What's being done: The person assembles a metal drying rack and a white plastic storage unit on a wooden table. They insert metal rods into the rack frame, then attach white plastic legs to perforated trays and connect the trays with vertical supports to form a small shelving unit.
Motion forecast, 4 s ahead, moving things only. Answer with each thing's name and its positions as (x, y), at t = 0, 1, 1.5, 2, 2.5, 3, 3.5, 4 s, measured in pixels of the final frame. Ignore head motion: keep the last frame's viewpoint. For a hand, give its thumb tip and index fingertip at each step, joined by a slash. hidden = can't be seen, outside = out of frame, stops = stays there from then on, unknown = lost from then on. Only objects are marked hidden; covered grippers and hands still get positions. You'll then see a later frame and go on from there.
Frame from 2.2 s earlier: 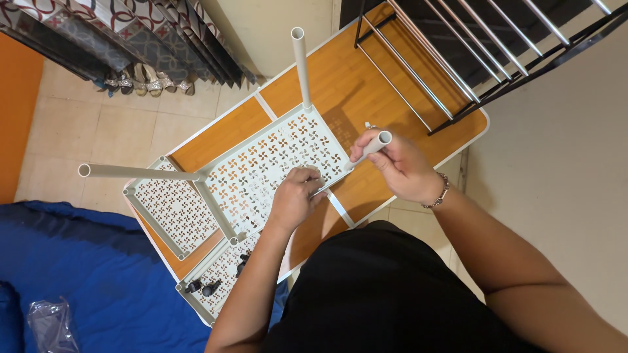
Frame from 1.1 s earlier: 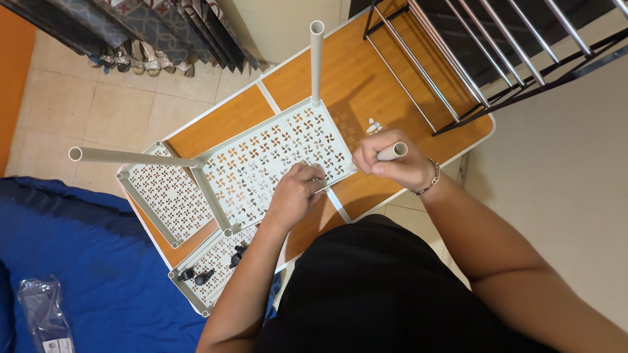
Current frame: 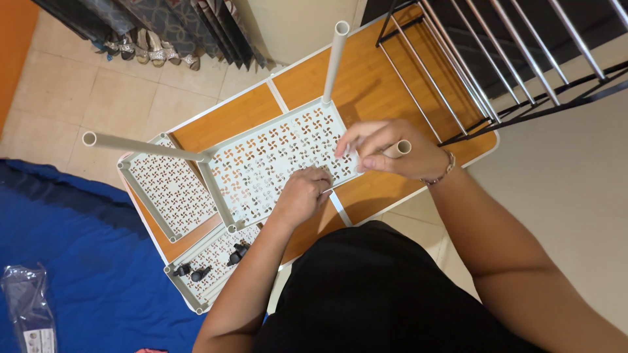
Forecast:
white plastic shelving unit: (280, 163) (288, 154) (288, 153) (282, 138) (287, 113) stops
white plastic tube: (389, 153) (405, 148) (401, 142) (395, 105) (392, 83) stops
left hand: (327, 192)/(327, 191) (327, 189)/(327, 187) (330, 187)/(323, 189) (327, 177)/(321, 176) (256, 238)/(245, 238) (222, 255)/(212, 253) (222, 250)/(212, 246) (218, 237)/(212, 241)
right hand: (359, 161)/(376, 169) (372, 148)/(381, 164) (373, 135)/(379, 158) (353, 121)/(362, 136) (371, 138)/(381, 131) (292, 218)/(283, 213) (258, 206)/(253, 206) (252, 208)/(249, 209)

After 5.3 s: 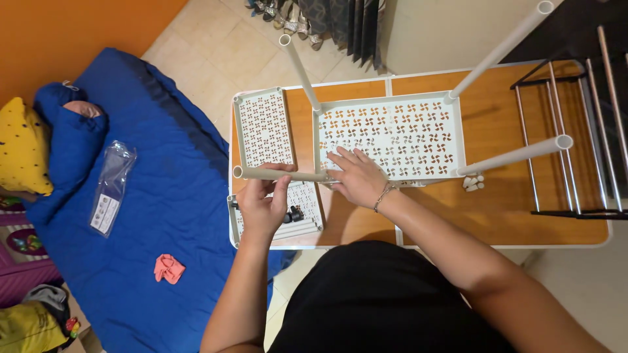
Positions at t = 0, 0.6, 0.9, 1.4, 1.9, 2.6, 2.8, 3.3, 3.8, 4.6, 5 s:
white plastic tube: (280, 175) (309, 159) (307, 161) (300, 164) (299, 172) stops
empty white perforated tray: (265, 129) (265, 129) (265, 129) (265, 129) (265, 129) (249, 134) (253, 135) (238, 140) (234, 84) outside (369, 17)
left hand: (288, 174)/(284, 169) (318, 163)/(312, 157) (315, 166)/(312, 159) (311, 167)/(313, 154) (307, 170)/(309, 172) (254, 167)/(253, 173) (256, 173)/(251, 177) (225, 185)/(219, 184) (125, 112)/(127, 98) (348, 100)/(367, 50) (358, 85)/(391, 51)
right hand: (334, 188)/(328, 172) (337, 181)/(328, 178) (337, 181)/(329, 178) (338, 183)/(332, 184) (337, 185)/(328, 183) (321, 185)/(311, 178) (323, 187)/(315, 178) (359, 198)/(347, 177) (384, 143)/(411, 34) (507, 97)/(559, 48) (531, 73)/(589, 5)

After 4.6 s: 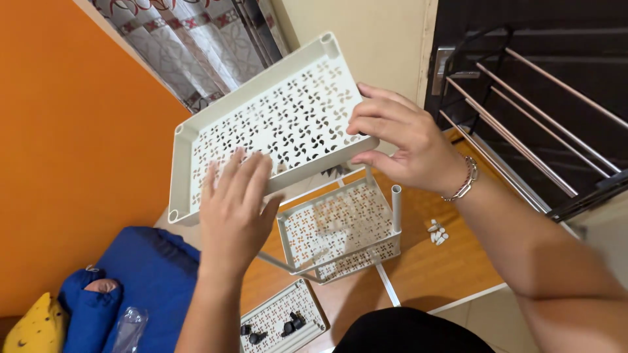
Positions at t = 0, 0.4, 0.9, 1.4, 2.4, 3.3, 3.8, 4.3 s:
white plastic shelving unit: (339, 226) (339, 226) (339, 226) (339, 226) (336, 205) (350, 184) (368, 201) (379, 203)
white plastic tube: (396, 209) (396, 209) (396, 209) (396, 209) (366, 150) (286, 132) (296, 171) (305, 174)
white plastic tube: (275, 262) (275, 262) (275, 262) (275, 262) (249, 248) (292, 254) (342, 270) (347, 266)
empty white perforated tray: (270, 127) (291, 137) (259, 152) (118, 249) (199, 168) (198, 190) (197, 277) (207, 294)
left hand: (272, 198)/(264, 167) (282, 184)/(289, 159) (257, 209)/(257, 194) (171, 288)/(160, 301) (198, 223)/(189, 226) (219, 240)/(206, 245) (223, 309)/(210, 316) (230, 326)/(218, 338)
right hand: (354, 162)/(354, 131) (390, 135)/(395, 91) (378, 157)/(382, 122) (389, 235)/(397, 203) (388, 181)/(388, 168) (356, 132)/(345, 124) (353, 157)/(341, 155) (358, 162)/(355, 155)

